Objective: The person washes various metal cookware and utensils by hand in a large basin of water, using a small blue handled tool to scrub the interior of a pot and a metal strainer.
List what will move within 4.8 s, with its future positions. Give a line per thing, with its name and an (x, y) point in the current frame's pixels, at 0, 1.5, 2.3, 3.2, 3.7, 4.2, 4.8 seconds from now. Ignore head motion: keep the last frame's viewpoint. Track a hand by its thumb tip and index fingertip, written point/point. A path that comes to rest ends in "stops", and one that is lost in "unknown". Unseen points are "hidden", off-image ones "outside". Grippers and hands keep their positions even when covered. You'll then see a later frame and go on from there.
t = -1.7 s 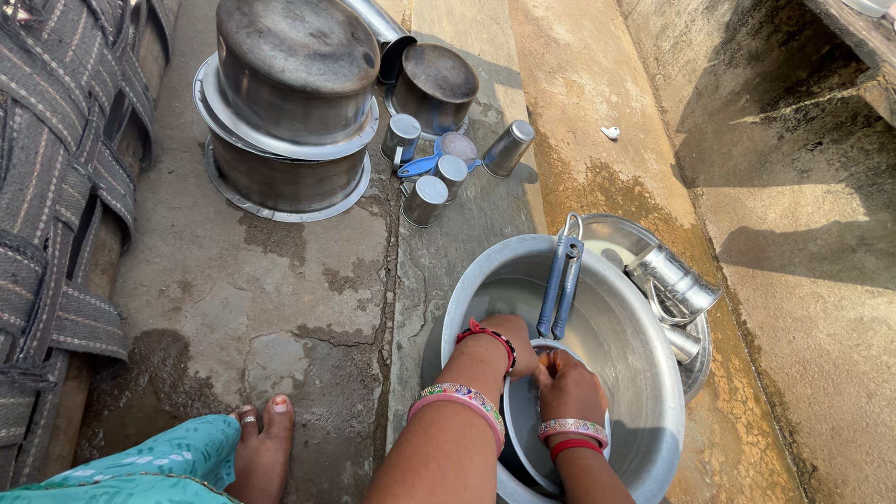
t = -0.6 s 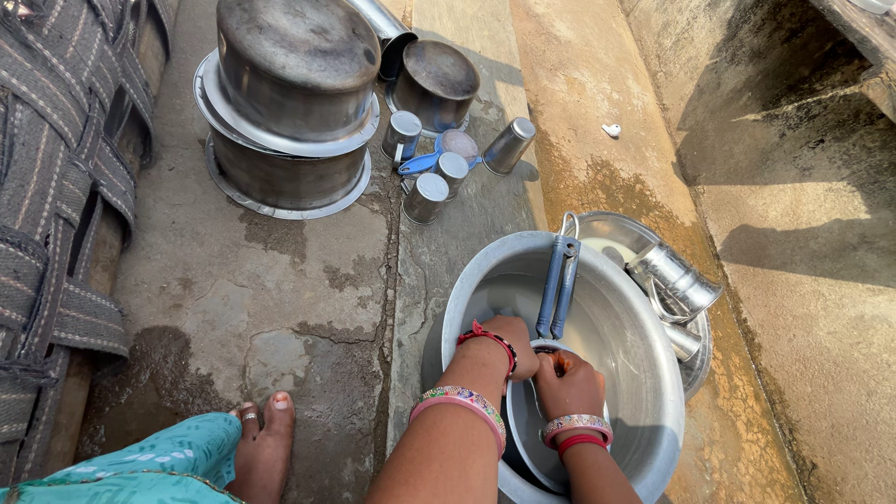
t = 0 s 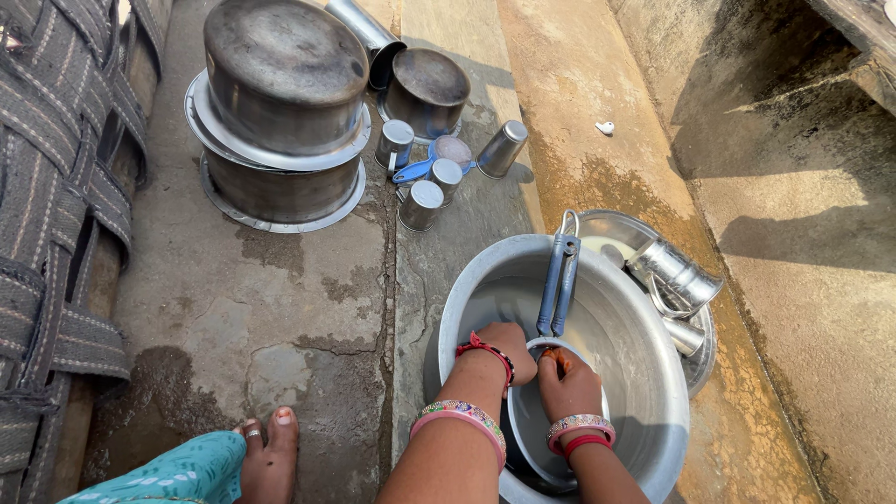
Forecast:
left hand: (516, 367)/(512, 375) (528, 344)/(526, 342) (535, 355)/(537, 348) (547, 358)/(546, 353) (529, 345)/(532, 341) (541, 357)/(542, 341) (546, 357)/(543, 340)

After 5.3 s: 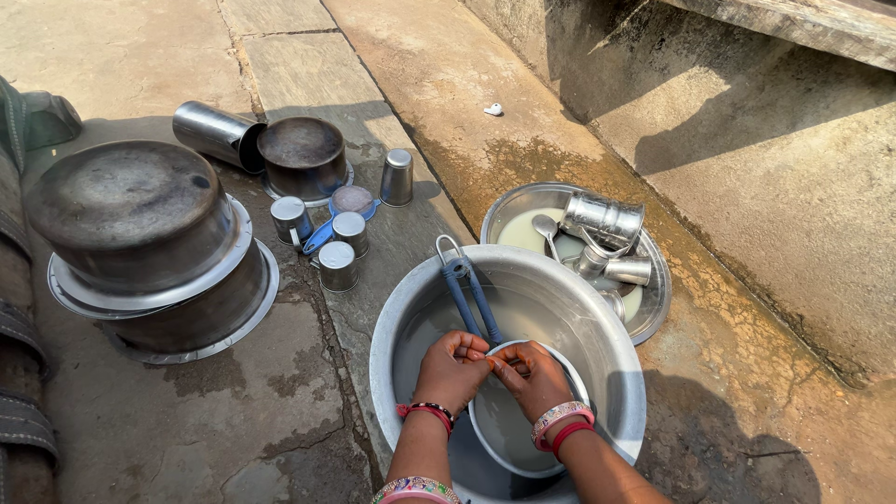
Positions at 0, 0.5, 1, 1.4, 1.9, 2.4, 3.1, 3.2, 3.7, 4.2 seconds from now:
left hand: (493, 364)/(484, 348) (491, 365)/(489, 352) (480, 373)/(485, 364) (473, 366)/(475, 358) (464, 366)/(466, 359) (481, 372)/(482, 359) stops
right hand: (492, 364)/(499, 361) (490, 368)/(499, 365) (490, 375)/(489, 367) (496, 379)/(495, 380) (502, 381)/(504, 387) (500, 367)/(499, 365) (494, 364)/(498, 365) (494, 364)/(498, 365) (494, 368)/(499, 365) (495, 365)/(492, 362)

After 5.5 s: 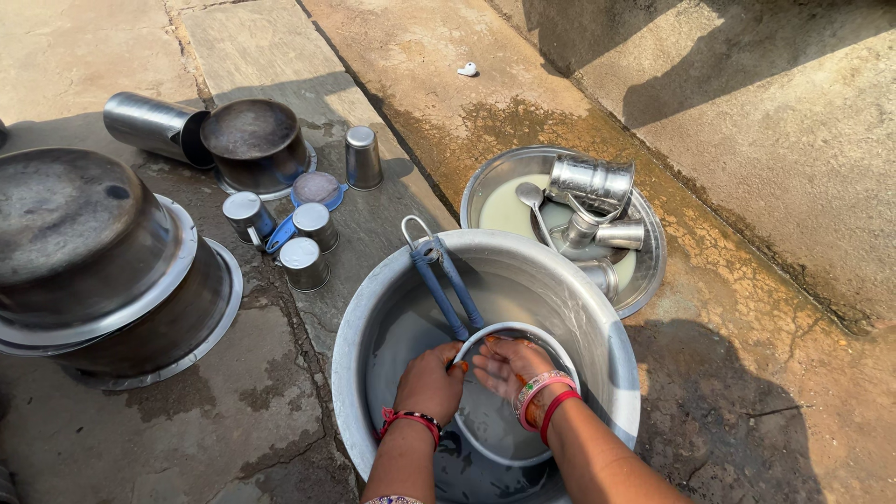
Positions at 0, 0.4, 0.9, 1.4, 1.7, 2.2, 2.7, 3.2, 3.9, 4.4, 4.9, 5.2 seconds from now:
left hand: (461, 363)/(468, 346) (461, 366)/(467, 350) (464, 358)/(471, 345) (466, 357)/(471, 341) (466, 358)/(473, 341) (463, 356)/(470, 342) (466, 357)/(473, 343) (464, 358)/(468, 342) (470, 367)/(463, 361) (465, 350)/(469, 335) (467, 339)/(459, 357) (459, 336)/(457, 360)
right hand: (489, 337)/(488, 339) (494, 335)/(487, 341) (495, 326)/(488, 333) (484, 344)/(487, 345) (483, 342)/(486, 345) (478, 353)/(480, 353) (476, 347)/(482, 345) (477, 360)/(485, 342) (501, 395)/(508, 380) (478, 383)/(471, 369) (503, 385)/(516, 346) (491, 417)/(494, 402)

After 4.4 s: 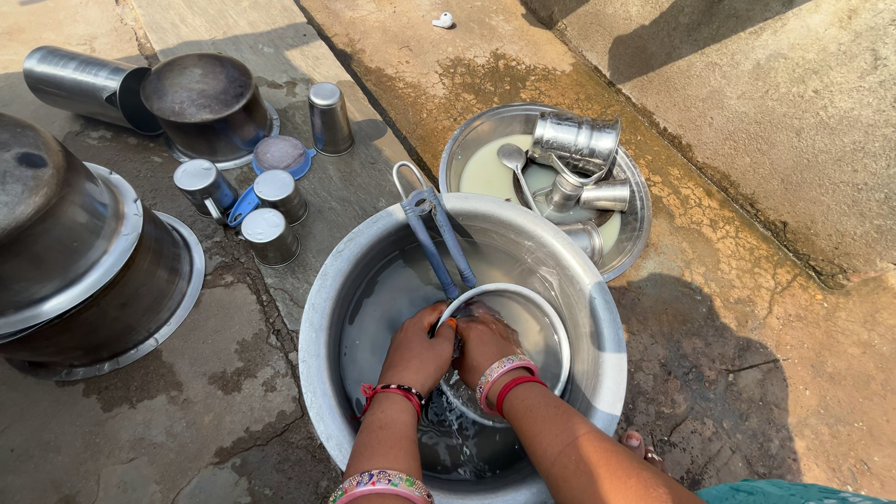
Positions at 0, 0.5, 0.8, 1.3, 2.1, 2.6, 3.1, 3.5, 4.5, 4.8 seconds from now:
left hand: (448, 322)/(451, 306) (450, 310)/(442, 329) (441, 307)/(440, 332) (435, 308)/(438, 329) (444, 311)/(446, 313) (446, 308)/(447, 313) (445, 309)/(448, 311) (432, 302)/(436, 305) (432, 312)/(432, 321) (432, 314)/(431, 335)
right hand: (463, 355)/(455, 341) (489, 355)/(501, 315) (477, 387)/(479, 372) (462, 324)/(455, 320) (463, 315)/(468, 322) (471, 309)/(474, 317) (473, 309)/(475, 317) (477, 311)/(479, 310) (488, 380)/(490, 363) (454, 371)/(455, 371)

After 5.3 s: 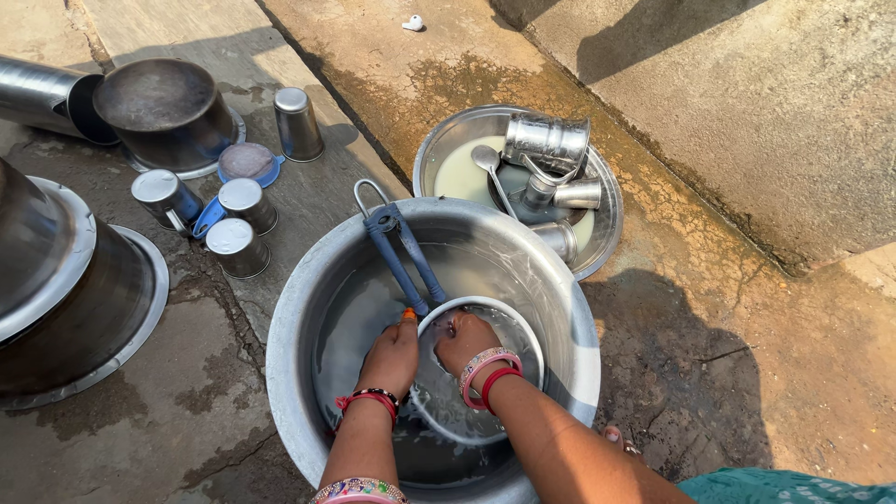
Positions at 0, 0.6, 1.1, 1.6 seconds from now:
left hand: (407, 311)/(410, 339) (429, 324)/(432, 328) (426, 327)/(429, 300) (423, 330)/(422, 299)
right hand: (444, 339)/(445, 330) (466, 369)/(470, 351) (443, 325)/(454, 330) (443, 322)/(448, 324)

